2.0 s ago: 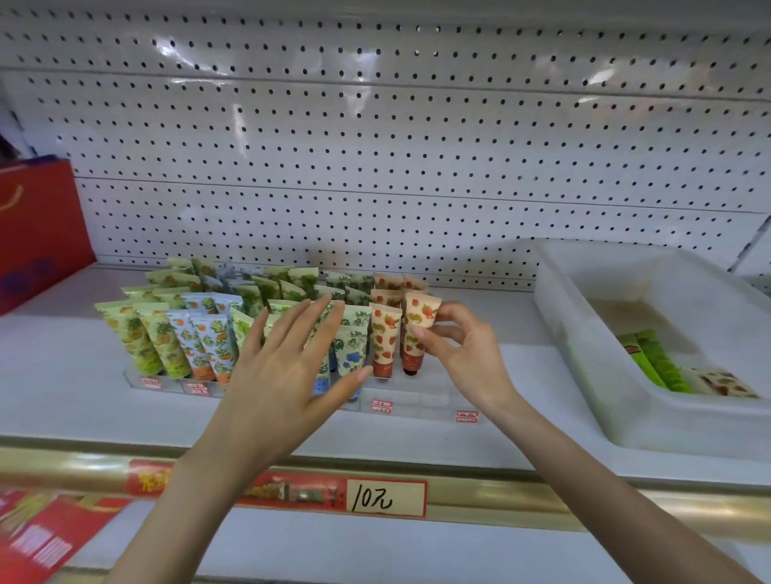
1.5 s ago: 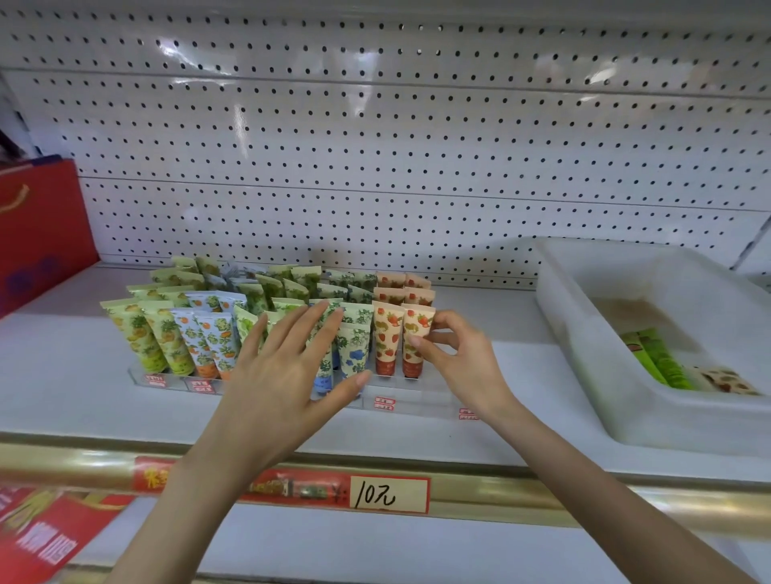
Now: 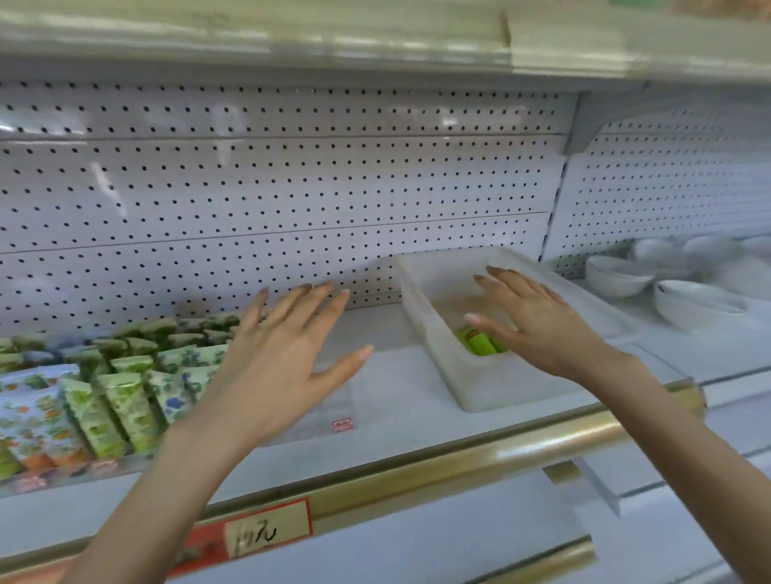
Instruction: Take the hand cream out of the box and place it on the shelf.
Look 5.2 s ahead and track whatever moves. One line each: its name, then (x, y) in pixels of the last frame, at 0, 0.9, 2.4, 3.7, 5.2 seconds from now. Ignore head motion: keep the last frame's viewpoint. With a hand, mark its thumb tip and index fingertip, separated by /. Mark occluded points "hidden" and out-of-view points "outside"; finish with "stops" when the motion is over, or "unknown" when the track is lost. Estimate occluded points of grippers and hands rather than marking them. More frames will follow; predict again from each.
strawberry hand cream tube: hidden (549, 340) (490, 265) (464, 268) (29, 390)
strawberry hand cream tube: hidden (522, 349) (522, 347) (519, 262) (237, 383)
left hand: (368, 347)/(341, 302) (501, 295)/(463, 272) (483, 297)/(474, 286) (452, 299)/(442, 281) (98, 422)/(108, 385)
right hand: (470, 316)/(473, 273) (545, 348)/(546, 336) (517, 354)/(515, 332) (503, 258)/(503, 251) (228, 379)/(242, 360)

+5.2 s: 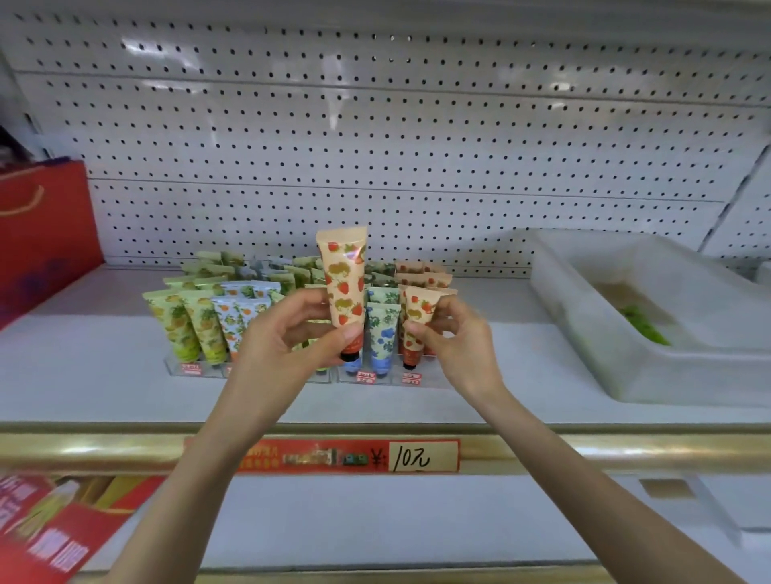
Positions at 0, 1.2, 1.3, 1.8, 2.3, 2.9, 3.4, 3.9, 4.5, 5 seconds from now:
strawberry hand cream tube: (346, 290) (395, 299) (415, 306) (460, 297) (440, 329) (438, 337) stops
left hand: (357, 330)/(354, 301) (397, 338)/(396, 309) (410, 342)/(412, 312) (394, 326)/(388, 298) (384, 368)/(360, 316) (386, 365)/(364, 312) (395, 325)/(375, 266) (542, 281)/(514, 219) (669, 296)/(606, 257) (688, 287)/(627, 260)
right hand: (406, 319)/(418, 305) (443, 298)/(436, 297) (449, 292)/(428, 294) (466, 278)/(463, 269) (437, 314)/(443, 304) (433, 333)/(442, 316) (486, 299)/(480, 287) (587, 302)/(585, 269) (678, 294)/(671, 259) (661, 351)/(661, 340)

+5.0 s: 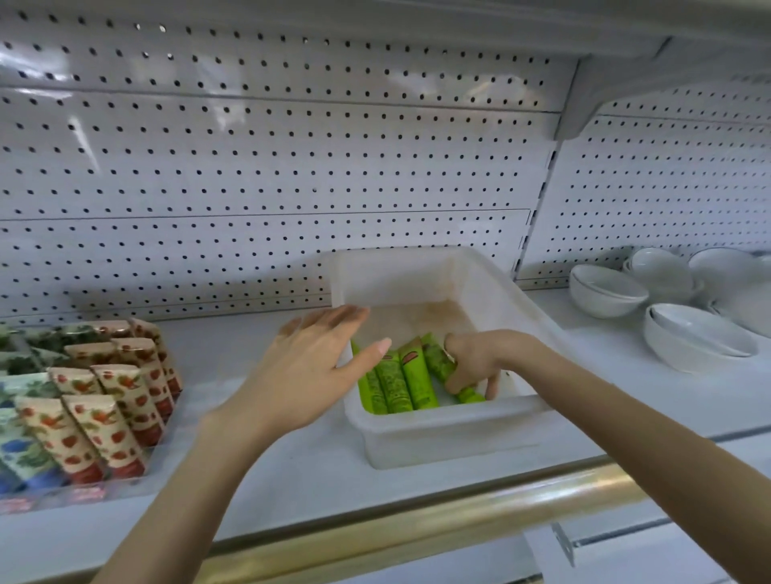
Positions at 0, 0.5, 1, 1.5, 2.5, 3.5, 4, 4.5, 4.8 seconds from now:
bright green hand cream tube: (447, 370) (415, 315) (402, 315) (345, 282) (65, 285) outside outside outside (87, 357)
bright green hand cream tube: (418, 376) (418, 376) (418, 376) (424, 376) (397, 282) (190, 331) (203, 337) (204, 319) (204, 309)
left hand: (387, 344)/(375, 297) (372, 301)/(378, 289) (409, 316)/(392, 283) (367, 281)/(357, 266) (98, 259)/(109, 247) outside outside (49, 346)/(63, 295) (121, 341)/(119, 300)
right hand: (449, 389)/(454, 373) (419, 335)/(407, 317) (411, 335)/(379, 313) (406, 373)/(428, 342) (404, 247)/(401, 245) (203, 317)/(209, 305) (195, 338)/(217, 313) (207, 299)/(214, 263) (111, 398)/(125, 363)

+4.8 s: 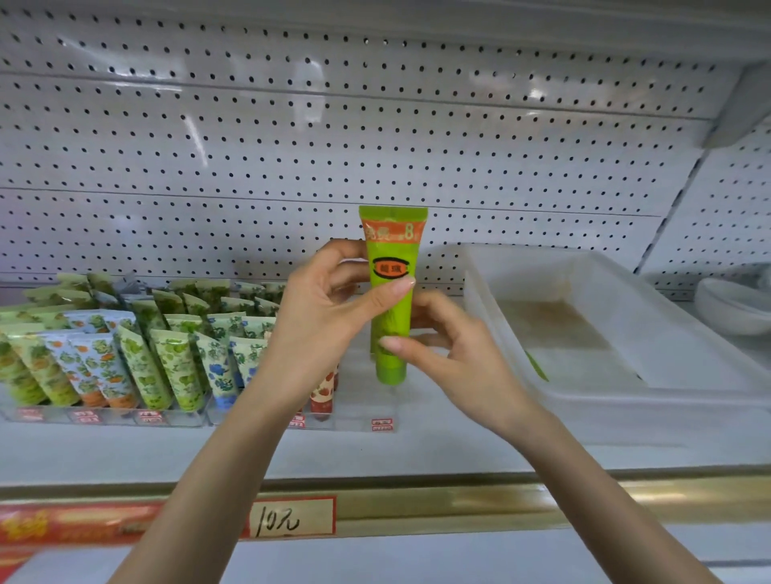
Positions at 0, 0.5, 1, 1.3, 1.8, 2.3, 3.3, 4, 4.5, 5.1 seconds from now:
bright green hand cream tube: (392, 295) (414, 292) (384, 318) (385, 321) (385, 305) stops
bright green hand cream tube: (384, 281) (384, 265) stops
bright green hand cream tube: (531, 366) (531, 366) (531, 366) (531, 366) (531, 366) (531, 366) (554, 260) (532, 237) (485, 271) (474, 284)
bright green hand cream tube: (525, 362) (525, 362) (525, 362) (525, 362) (525, 362) (525, 362) (525, 362) (525, 362) (521, 361) (526, 306)
left hand: (415, 286)/(393, 257) (359, 308)/(333, 260) (337, 333)/(313, 280) (338, 334)/(315, 282) (378, 312)/(352, 261) (535, 321)/(499, 277) (534, 280)/(521, 259) (531, 267)/(525, 250) (488, 299)/(481, 284) (484, 314)/(477, 294)
right hand: (378, 334)/(384, 308) (391, 318)/(400, 301) (372, 339)/(384, 320) (374, 344)/(385, 322) (412, 298)/(423, 279) (525, 326)/(524, 300) (547, 235)/(548, 228) (573, 208)/(543, 226) (496, 355)/(488, 355) (509, 278)/(495, 264)

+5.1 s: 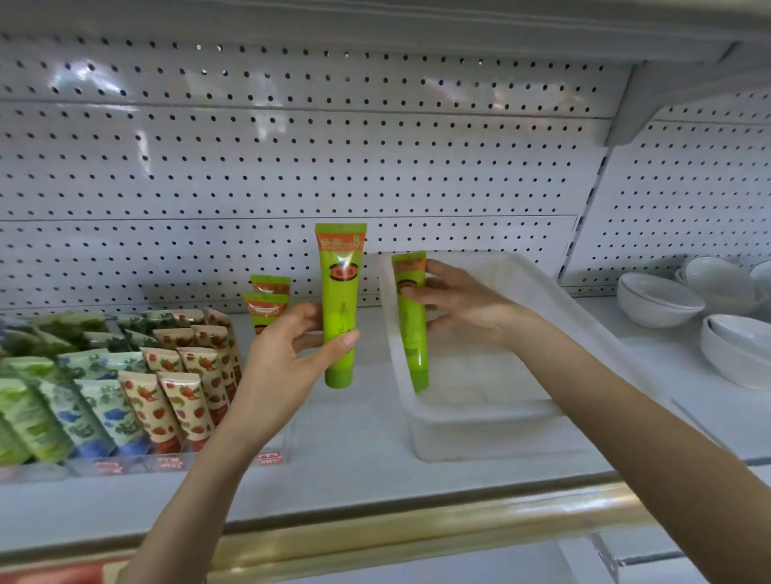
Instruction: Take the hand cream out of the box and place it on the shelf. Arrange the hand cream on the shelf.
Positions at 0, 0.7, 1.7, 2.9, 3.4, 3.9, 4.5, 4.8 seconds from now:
bright green hand cream tube: (340, 305) (118, 377) outside (98, 417) (186, 376) (230, 394) (247, 393) (246, 393)
bright green hand cream tube: (412, 320) (371, 240) (232, 370) (146, 369) stops
left hand: (357, 335)/(349, 314) (186, 391)/(176, 360) (40, 419)/(65, 373) (150, 443)/(160, 406) (140, 480)/(188, 396) (102, 542)/(120, 476) (62, 523)/(91, 456) (34, 534)/(75, 457)
right hand: (402, 291)/(393, 276) (373, 210)/(361, 181) (255, 338)/(253, 321) (169, 376)/(176, 354) (201, 360)/(245, 326) (238, 380)/(256, 354) (238, 390)/(262, 361) (234, 391)/(263, 359)

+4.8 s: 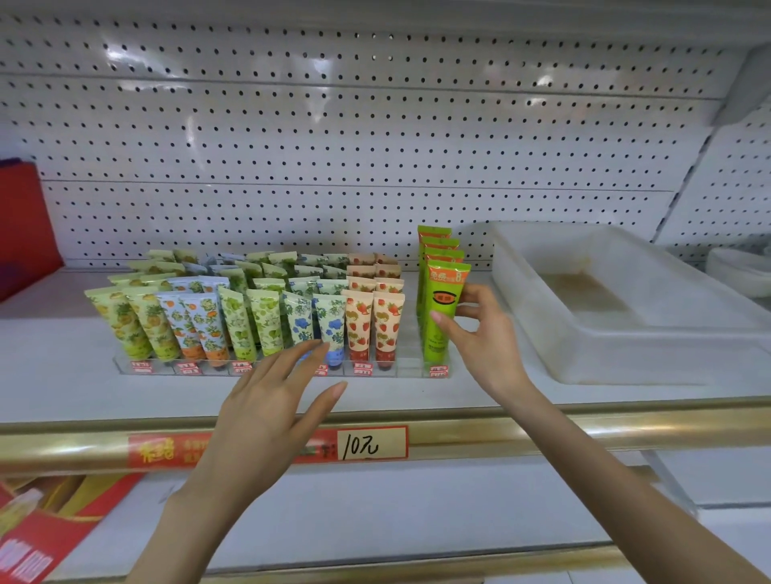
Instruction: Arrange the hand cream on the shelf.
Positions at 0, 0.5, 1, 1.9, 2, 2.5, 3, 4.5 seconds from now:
left hand: (340, 384)/(328, 348) (270, 372)/(280, 328) (279, 238)/(288, 219) (306, 267)/(306, 267) (308, 268)/(307, 269) (311, 266)/(311, 268) (309, 276)/(309, 276) (305, 294)/(302, 296)
right hand: (432, 310)/(448, 289) (438, 288)/(465, 257) (364, 207)/(361, 198) (326, 271)/(331, 269) (325, 270)/(329, 269) (321, 268)/(326, 266) (323, 281)/(325, 278) (315, 299)/(320, 299)

